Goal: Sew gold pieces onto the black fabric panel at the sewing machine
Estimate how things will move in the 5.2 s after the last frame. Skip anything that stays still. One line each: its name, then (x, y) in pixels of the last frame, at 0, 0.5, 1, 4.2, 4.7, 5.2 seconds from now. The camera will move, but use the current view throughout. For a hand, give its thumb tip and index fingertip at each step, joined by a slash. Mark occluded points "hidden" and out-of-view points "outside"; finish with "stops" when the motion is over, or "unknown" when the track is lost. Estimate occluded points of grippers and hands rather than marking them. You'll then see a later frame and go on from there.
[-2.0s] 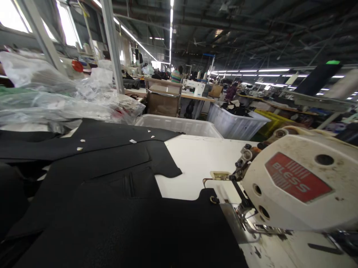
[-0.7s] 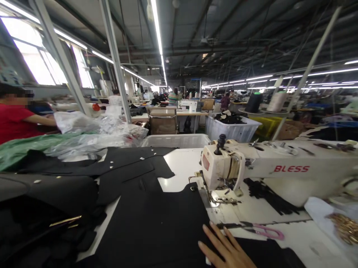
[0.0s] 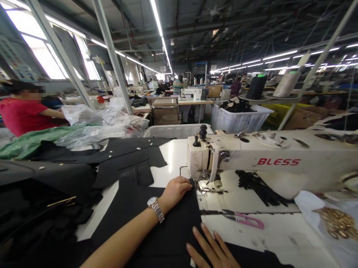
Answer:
black fabric panel: (162, 231) (167, 236) (168, 239) (169, 238) (169, 242) (158, 244)
left hand: (191, 187)/(193, 188) (195, 187)/(196, 190) (196, 188)/(196, 190) (195, 184)/(196, 189) (195, 185)/(196, 188) (186, 190)/(187, 192)
right hand: (197, 264)/(186, 246) outside/(190, 248) outside/(193, 250) unknown

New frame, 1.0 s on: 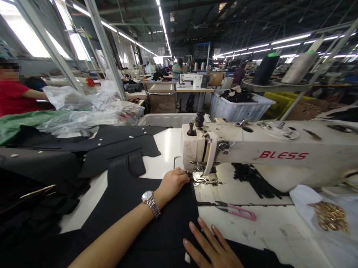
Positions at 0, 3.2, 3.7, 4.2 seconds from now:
black fabric panel: (162, 223) (162, 222) (163, 226) (152, 228)
left hand: (189, 180)/(190, 182) (189, 176)/(189, 180) (189, 176)/(190, 180) (179, 181)/(180, 184)

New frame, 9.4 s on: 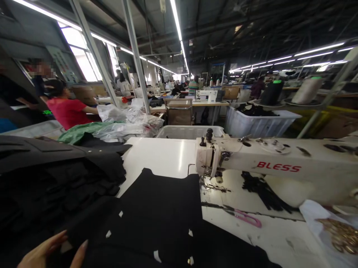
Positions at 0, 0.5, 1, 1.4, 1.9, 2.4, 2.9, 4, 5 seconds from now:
black fabric panel: hidden (171, 231) (176, 228) (169, 211) (165, 206) stops
short black fabric strip: hidden hidden hidden (244, 182) (218, 199) (218, 202) (218, 204) (218, 203) (212, 199)
small gold ring: hidden hidden hidden hidden hidden hidden (331, 230) (325, 223) (214, 198)

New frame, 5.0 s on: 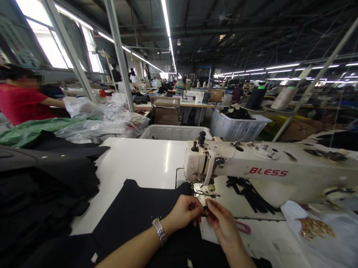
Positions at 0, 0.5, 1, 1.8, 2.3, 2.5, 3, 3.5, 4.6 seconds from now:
left hand: (207, 207)/(203, 215) (207, 208)/(201, 215) (207, 208)/(201, 214) (204, 210)/(207, 218) (203, 220)/(204, 210) (203, 216)/(199, 211) (202, 214)/(197, 210) (203, 214)/(203, 208) (199, 214)/(201, 211)

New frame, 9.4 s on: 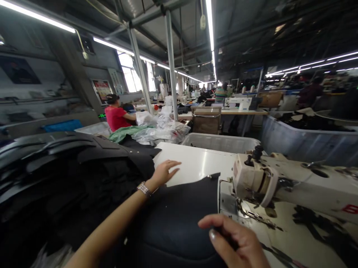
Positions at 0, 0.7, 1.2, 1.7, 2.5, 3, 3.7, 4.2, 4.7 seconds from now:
black fabric panel: (176, 220) (199, 141) hidden hidden hidden hidden hidden hidden hidden
black fabric panel: hidden (87, 151) (146, 216) (184, 223) (206, 259) (205, 246) (206, 235) (210, 237) (210, 237)
short black fabric strip: hidden hidden hidden hidden hidden hidden (291, 228) (252, 239) (246, 249)
left hand: (175, 171)/(180, 165) (117, 145)/(117, 149) (138, 261)/outside unknown

